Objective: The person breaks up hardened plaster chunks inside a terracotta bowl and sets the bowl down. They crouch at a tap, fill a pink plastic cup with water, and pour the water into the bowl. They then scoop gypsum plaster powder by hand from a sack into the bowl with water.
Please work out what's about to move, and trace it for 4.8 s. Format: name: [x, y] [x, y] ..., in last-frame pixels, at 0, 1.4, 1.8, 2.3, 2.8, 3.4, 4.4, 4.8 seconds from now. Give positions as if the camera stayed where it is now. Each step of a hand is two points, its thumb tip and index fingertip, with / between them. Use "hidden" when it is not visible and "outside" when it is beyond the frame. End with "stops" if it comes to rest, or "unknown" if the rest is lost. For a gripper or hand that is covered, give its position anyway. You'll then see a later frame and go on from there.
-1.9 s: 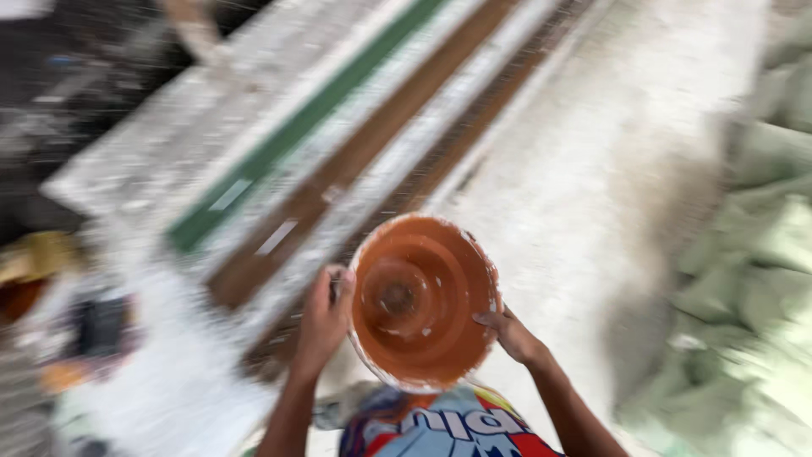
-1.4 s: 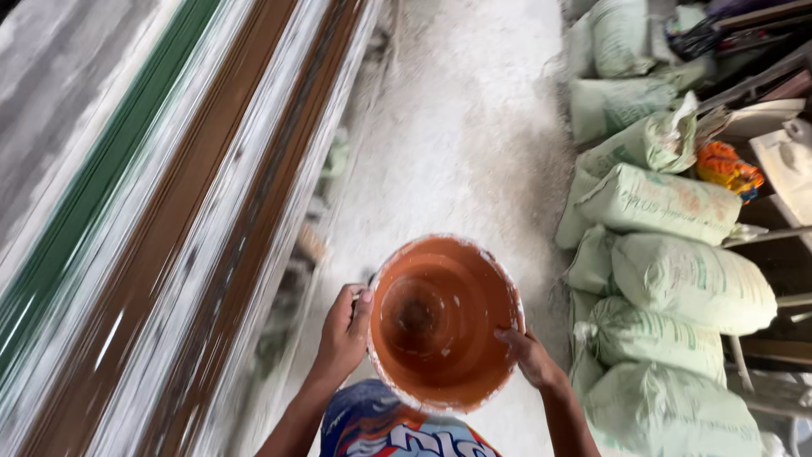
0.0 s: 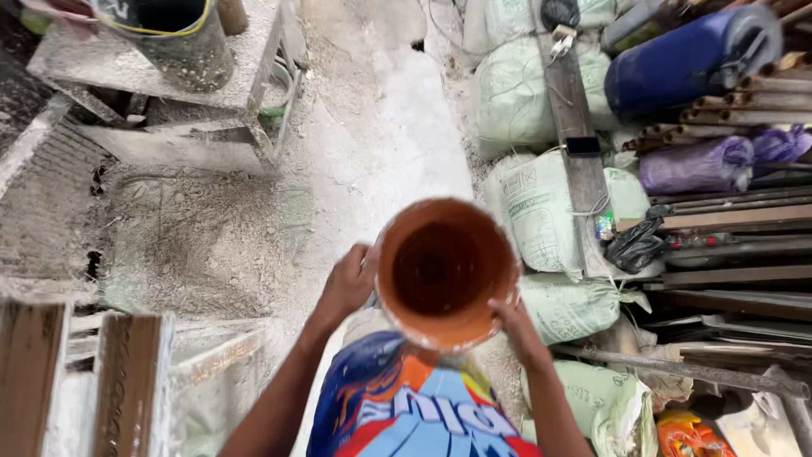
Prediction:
terracotta bowl: [447, 273] outside outside outside outside outside outside outside
left hand: [376, 253]/[376, 256] outside outside outside outside outside outside outside
right hand: [494, 303]/[493, 289] outside outside outside outside outside outside outside

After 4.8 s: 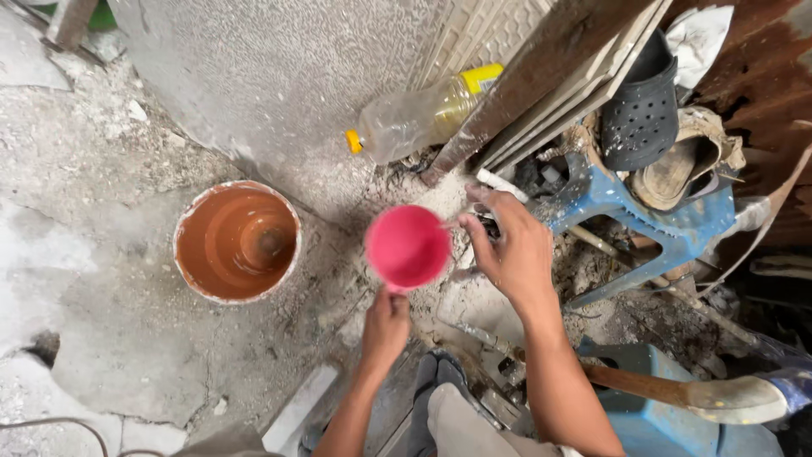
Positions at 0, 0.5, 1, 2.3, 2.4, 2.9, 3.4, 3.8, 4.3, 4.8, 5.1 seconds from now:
pink plastic cup: [407, 248] [436, 223] [445, 228] [429, 219] [430, 219] [430, 223] stops
left hand: [398, 291]/[396, 290] [418, 263]/[408, 271] [423, 269]/[413, 281] [416, 266]/[404, 279] stops
right hand: [465, 217]/[471, 194] [477, 214]/[477, 204] [502, 221]/[490, 192] [508, 228]/[485, 204] stops

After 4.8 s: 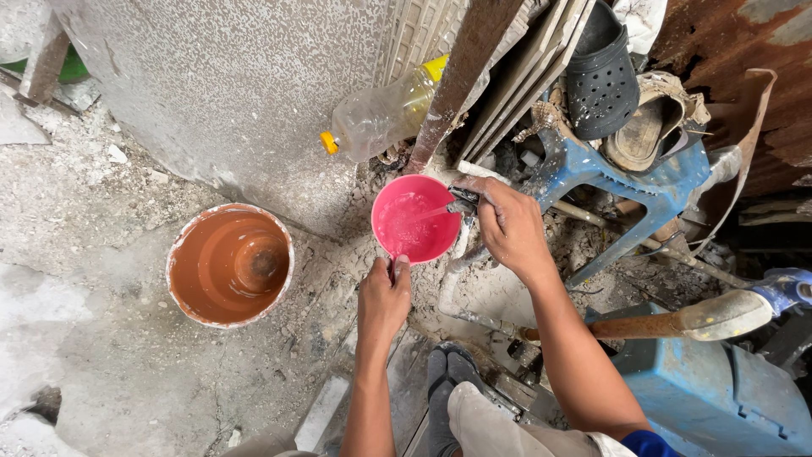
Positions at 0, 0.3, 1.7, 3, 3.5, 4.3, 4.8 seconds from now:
left hand: [403, 259]/[397, 278] [403, 258]/[400, 278] [417, 258]/[422, 271] [410, 261]/[416, 278] stops

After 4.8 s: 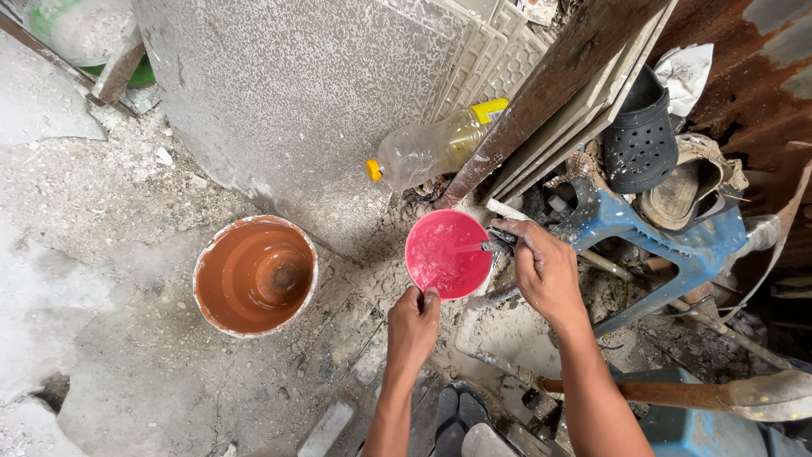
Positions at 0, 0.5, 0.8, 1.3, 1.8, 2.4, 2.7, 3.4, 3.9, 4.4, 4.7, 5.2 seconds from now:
pink plastic cup: [449, 254] [449, 255] [443, 253] [457, 258] [451, 249] [444, 246] [438, 256] [434, 253] [441, 257] [452, 257] [458, 260] [467, 255]
metal tap handle: [502, 236] [504, 235] [498, 220] [497, 226] [498, 225] [506, 223] [508, 222] [507, 230] [509, 236] [514, 234] [513, 237] [507, 240]
left hand: [431, 292]/[434, 309] [431, 295]/[436, 310] [429, 293]/[426, 302] [441, 297]/[441, 305] [438, 290]/[439, 304] [429, 286]/[428, 301] [428, 296]/[427, 310] [420, 292]/[423, 305] [425, 296]/[429, 308] [437, 295]/[436, 311] [444, 297]/[441, 309] [447, 287]/[451, 304]
right hand: [528, 248]/[501, 222] [526, 244]/[503, 219] [516, 231]/[501, 209] [519, 232]/[502, 215] [520, 229]/[504, 211] [529, 227]/[514, 213] [533, 228]/[515, 213] [535, 240]/[513, 220] [538, 247]/[514, 226] [542, 243]/[516, 223] [540, 240]/[516, 224] [546, 251]/[528, 263]

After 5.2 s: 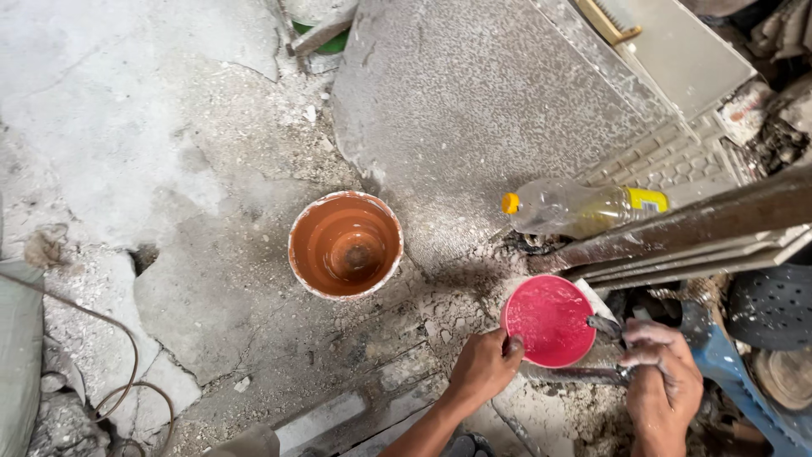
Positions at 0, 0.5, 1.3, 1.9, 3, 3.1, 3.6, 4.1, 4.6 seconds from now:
pink plastic cup: [548, 321] [471, 294] [286, 288] [243, 273] [290, 240] [299, 240] [318, 248] [499, 328] [546, 321]
left hand: [516, 342]/[511, 359] [441, 325]/[438, 340] [292, 324]/[283, 340] [262, 310]/[251, 321] [301, 291]/[295, 285] [305, 293]/[299, 284] [334, 290]/[322, 290] [463, 345]/[449, 338] [514, 353]/[499, 353]
right hand: [646, 356]/[622, 358] [565, 378]/[549, 363] [381, 287]/[374, 284] [385, 289]/[376, 287] [393, 286]/[384, 286] [396, 286]/[386, 285] [428, 286]/[420, 281] [656, 412]/[649, 384] [607, 335]/[627, 333]

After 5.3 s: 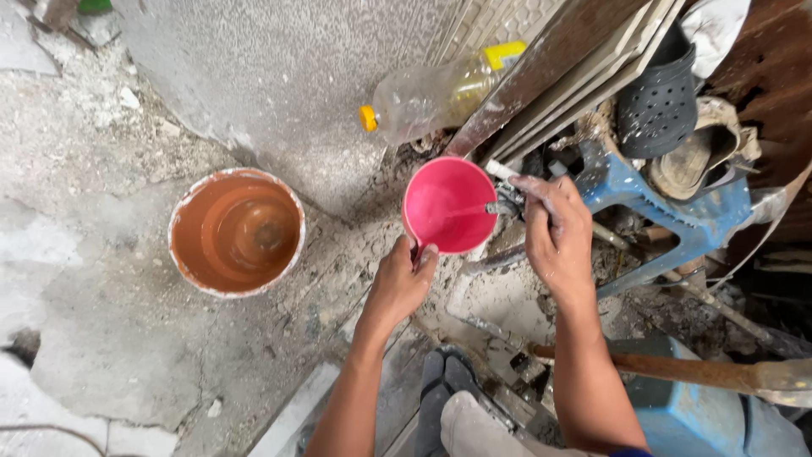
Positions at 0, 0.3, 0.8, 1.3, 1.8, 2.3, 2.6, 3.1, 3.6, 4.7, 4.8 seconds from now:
pink plastic cup: [449, 206] [452, 201] [444, 209] [460, 214] [458, 216] [454, 221] [457, 220] [457, 216] [450, 216] [457, 214] [457, 214]
metal tap handle: [510, 193] [513, 186] [511, 176] [514, 175] [517, 175] [519, 172] [522, 170] [523, 170] [521, 176] stops
left hand: [434, 248]/[420, 256] [442, 244]/[431, 248] [435, 250]/[429, 267] [449, 254]/[441, 270] [447, 257]/[443, 273] [442, 258]/[437, 275] [444, 258]/[442, 274] [445, 255]/[444, 272] [430, 252]/[427, 267] [437, 248]/[434, 266] [438, 248]/[435, 266]
right hand: [538, 196]/[519, 182] [539, 188]/[515, 173] [531, 177]/[510, 161] [537, 184]/[516, 165] [541, 185]/[518, 159] [542, 186]/[518, 164] [545, 182]/[523, 165] [545, 181]/[524, 165] [545, 185]/[521, 164] stops

